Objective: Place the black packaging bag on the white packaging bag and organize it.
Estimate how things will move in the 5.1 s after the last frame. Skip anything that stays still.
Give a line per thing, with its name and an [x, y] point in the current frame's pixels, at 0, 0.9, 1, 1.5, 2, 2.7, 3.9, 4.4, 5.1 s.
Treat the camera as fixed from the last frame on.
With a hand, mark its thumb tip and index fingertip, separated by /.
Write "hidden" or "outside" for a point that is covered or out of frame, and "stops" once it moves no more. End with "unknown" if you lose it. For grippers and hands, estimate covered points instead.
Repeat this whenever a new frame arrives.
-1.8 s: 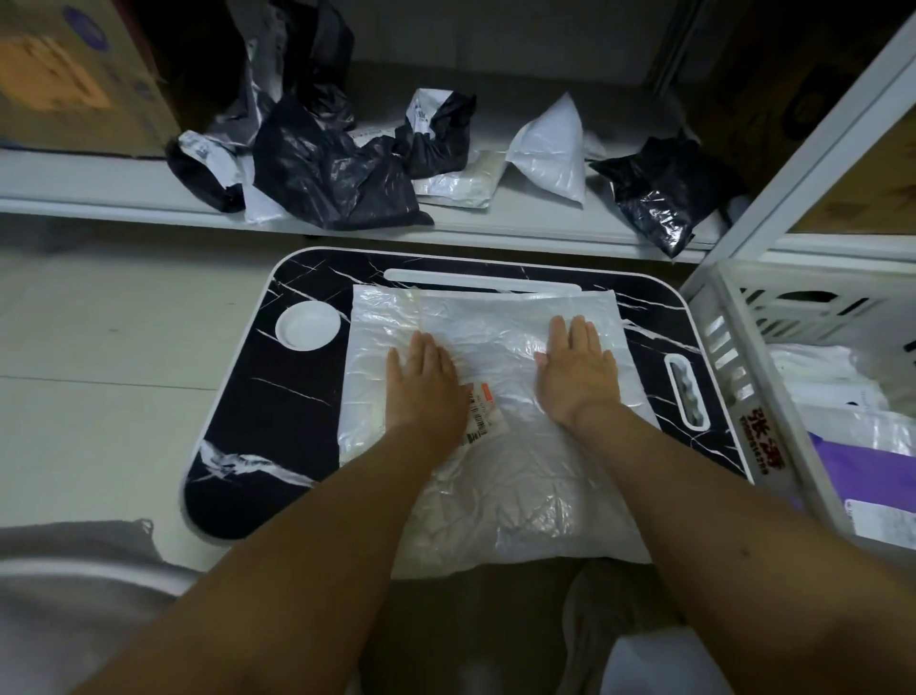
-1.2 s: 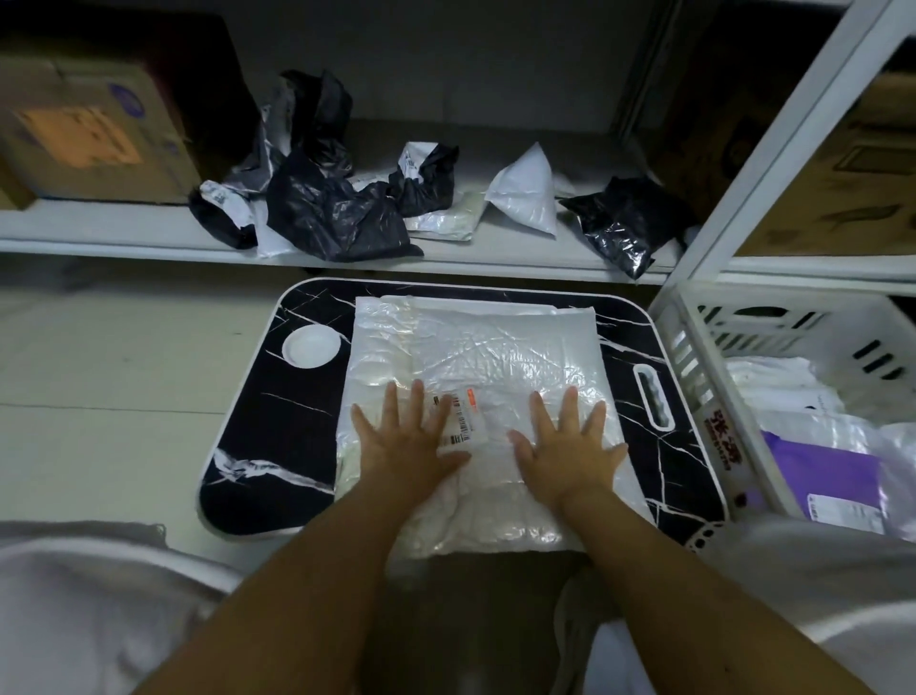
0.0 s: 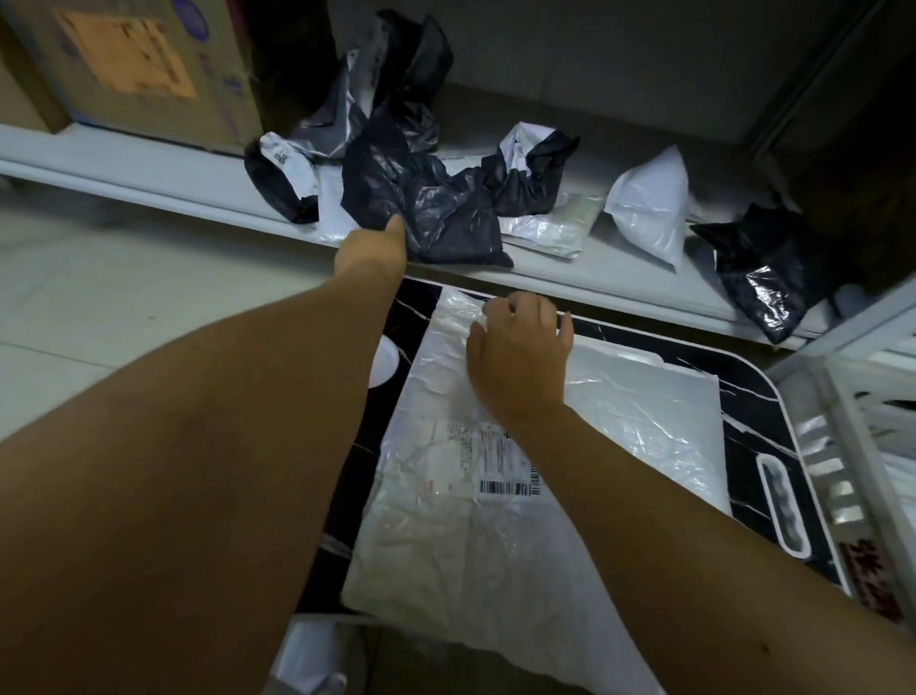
matte black packaging bag: [422, 201] [533, 238] [578, 297] [525, 493] [517, 473] [517, 470] [528, 469] [533, 478] [543, 481]
left hand: [385, 214]/[368, 244] [485, 218]/[515, 227] [529, 289]/[550, 292] [446, 537]/[408, 529] [558, 538]/[554, 454] [561, 499]/[562, 459] [489, 413]/[478, 381] [439, 381]/[429, 356] [557, 504]/[549, 442]
right hand: [482, 326]/[493, 317] [594, 373]/[637, 288] [674, 428]/[683, 339] [623, 575]/[604, 512] [567, 539]/[610, 471] [568, 491]/[580, 458] [616, 420]/[635, 408] [661, 425]/[678, 431] [569, 482]/[575, 441]

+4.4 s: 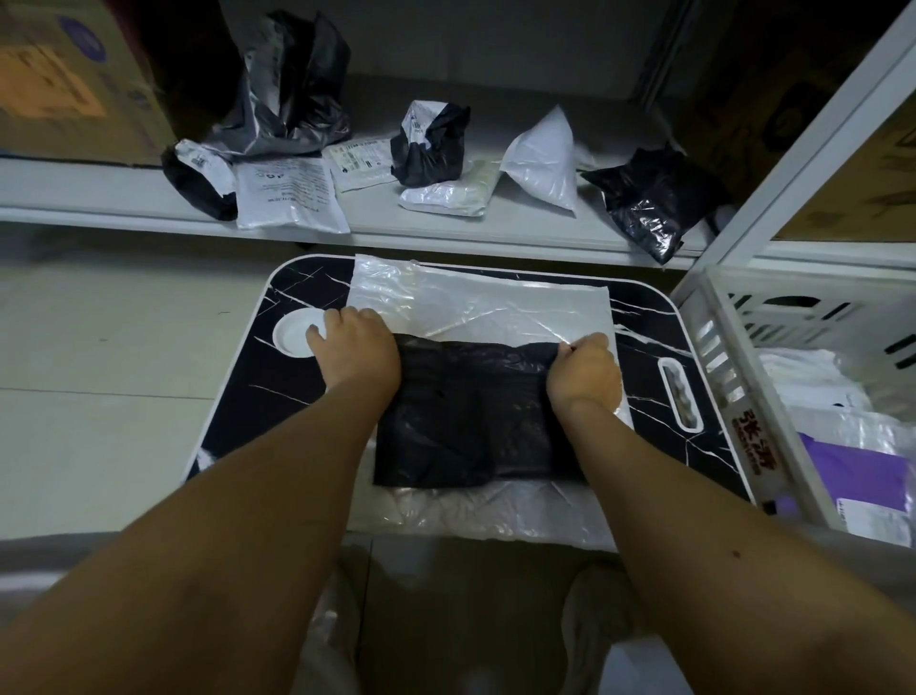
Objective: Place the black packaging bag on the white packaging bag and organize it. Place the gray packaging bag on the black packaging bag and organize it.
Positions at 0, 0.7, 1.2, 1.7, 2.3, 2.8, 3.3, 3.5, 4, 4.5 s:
matte black packaging bag: [472, 411] [479, 410] [483, 412] [492, 406] stops
gray packaging bag: [286, 93] [286, 93] [286, 93] [286, 93] [286, 93] [273, 85] [264, 82] [268, 71] [341, 107] [465, 338]
left hand: [371, 336]/[361, 317] [485, 420]/[474, 373] [465, 415]/[462, 368] [360, 345]/[363, 304] [260, 236]/[249, 208] [237, 204]/[226, 162] [244, 215]/[235, 173] [234, 200]/[219, 146] [313, 221]/[215, 125] [428, 434]/[432, 422]
right hand: [569, 344]/[586, 348] [492, 400]/[498, 369] [516, 394]/[531, 371] [478, 342]/[470, 302] [315, 225]/[296, 186] [261, 139]/[236, 115] [262, 91]/[244, 34] [272, 63]/outside [368, 158]/[321, 29] [588, 454]/[532, 395]

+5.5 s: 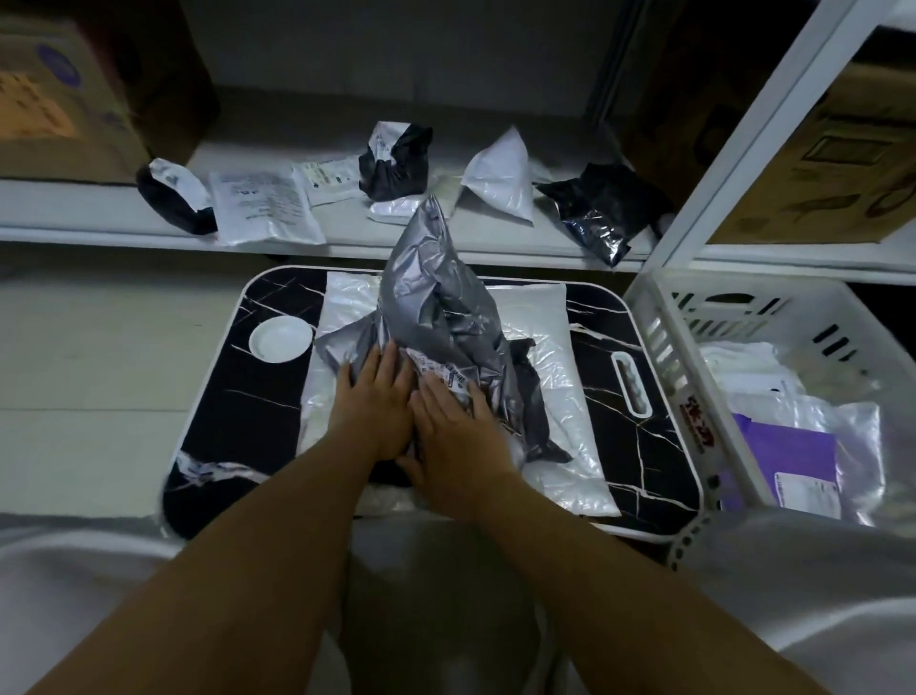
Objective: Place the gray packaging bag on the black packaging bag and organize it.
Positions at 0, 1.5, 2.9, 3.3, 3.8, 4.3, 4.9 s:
gray packaging bag: [434, 330] [476, 346] [478, 361] [473, 364] [451, 366] [450, 364] [446, 374]
left hand: [415, 398]/[407, 348] [471, 356]/[458, 312] [471, 334]/[446, 303] [364, 338]/[342, 320] [463, 412]/[463, 359] [453, 371]/[433, 352] [446, 341]/[439, 313]
right hand: [399, 451]/[415, 384] [495, 337]/[505, 307] [493, 348]/[520, 322] [542, 369]/[573, 345] [452, 400]/[460, 363] [457, 368]/[466, 356] [454, 337]/[457, 318]

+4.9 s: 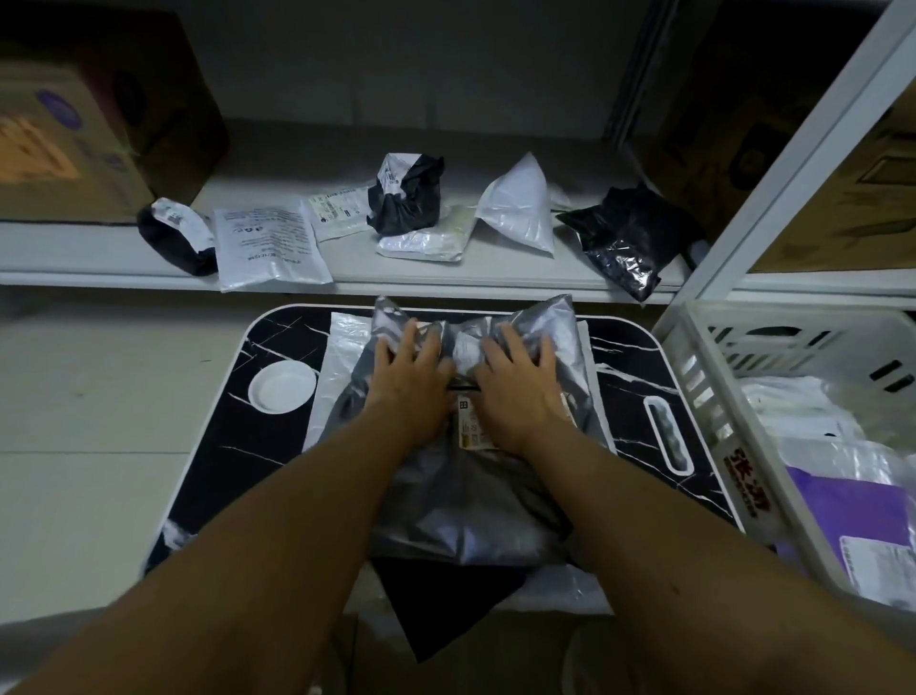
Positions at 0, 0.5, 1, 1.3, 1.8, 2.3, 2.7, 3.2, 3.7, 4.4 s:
large white packaging bag: [341, 365] [341, 365] [341, 365] [341, 365] [341, 365] [341, 365] [341, 365] [341, 365] [341, 365] [334, 391]
gray packaging bag: [461, 423] [463, 435] [462, 436] [463, 432] [467, 430] [467, 437] [467, 436] [467, 439] [466, 435] [470, 442]
left hand: [461, 389]/[453, 356] [456, 371]/[432, 349] [460, 366]/[417, 326] [449, 370]/[438, 358] [455, 435]/[450, 398] [482, 551]/[440, 449] [441, 506]/[397, 439] [450, 502]/[434, 441] [370, 443]/[361, 427] [356, 447]/[325, 457]
right hand: [469, 385]/[473, 362] [468, 365]/[497, 337] [459, 365]/[499, 332] [481, 381]/[494, 339] [504, 430]/[511, 392] [466, 505]/[506, 437] [478, 499]/[503, 440] [450, 501]/[464, 445] [514, 454]/[512, 428] [568, 454]/[583, 468]

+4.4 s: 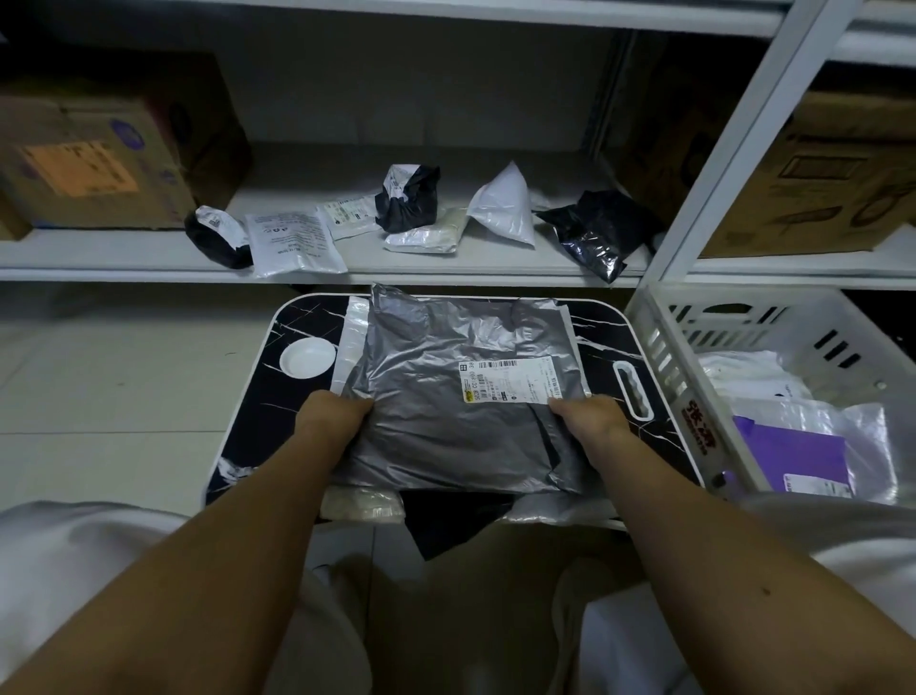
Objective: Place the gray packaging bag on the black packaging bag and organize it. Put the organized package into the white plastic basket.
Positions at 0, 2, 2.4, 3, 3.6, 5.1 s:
large white packaging bag: [353, 351] [758, 482] [672, 320] [672, 320] [672, 320] hidden
matte black packaging bag: [451, 519] [824, 498] [810, 513] hidden hidden hidden
gray packaging bag: [465, 394] [746, 397] [757, 425] [727, 432] [743, 432] [782, 385]
right hand: [546, 401]/[561, 415] [906, 391]/[915, 384] [751, 375]/[788, 360] [710, 396]/[746, 380] [733, 394]/[758, 380] [570, 292]/[575, 269]

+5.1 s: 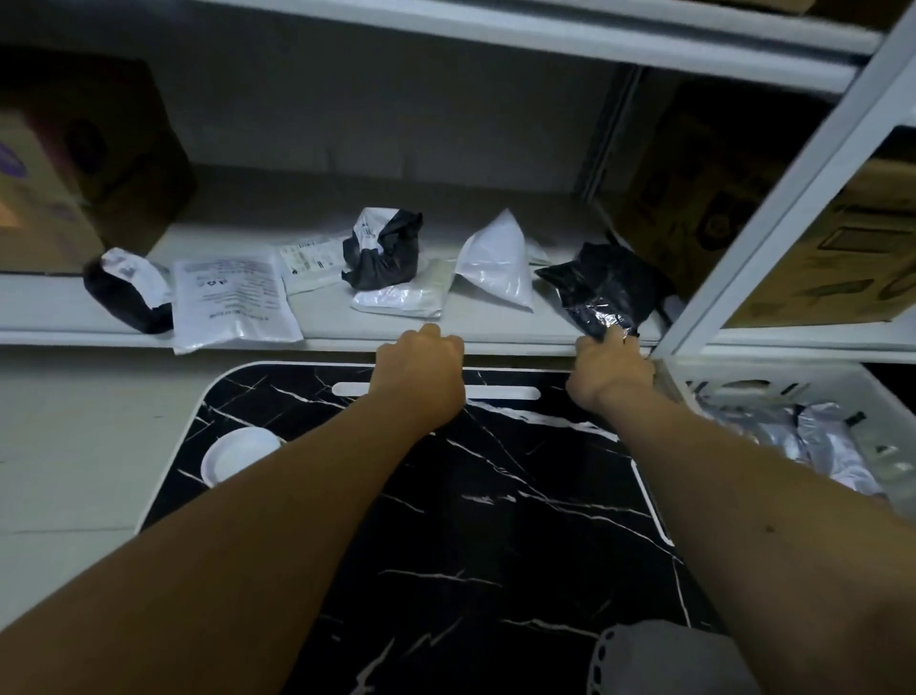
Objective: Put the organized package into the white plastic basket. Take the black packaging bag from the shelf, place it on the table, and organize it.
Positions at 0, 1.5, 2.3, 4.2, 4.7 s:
glossy black packaging bag: [604, 289] [500, 488] [407, 515] [400, 519] [411, 522]
left hand: [450, 365]/[448, 352] [413, 556]/[407, 509] [368, 521]/[337, 460] [308, 449]/[304, 459] [328, 432]/[289, 413]
right hand: [582, 375]/[586, 344] [451, 658]/[461, 618] [411, 547]/[414, 488] [448, 413]/[461, 418] [471, 410]/[498, 396]

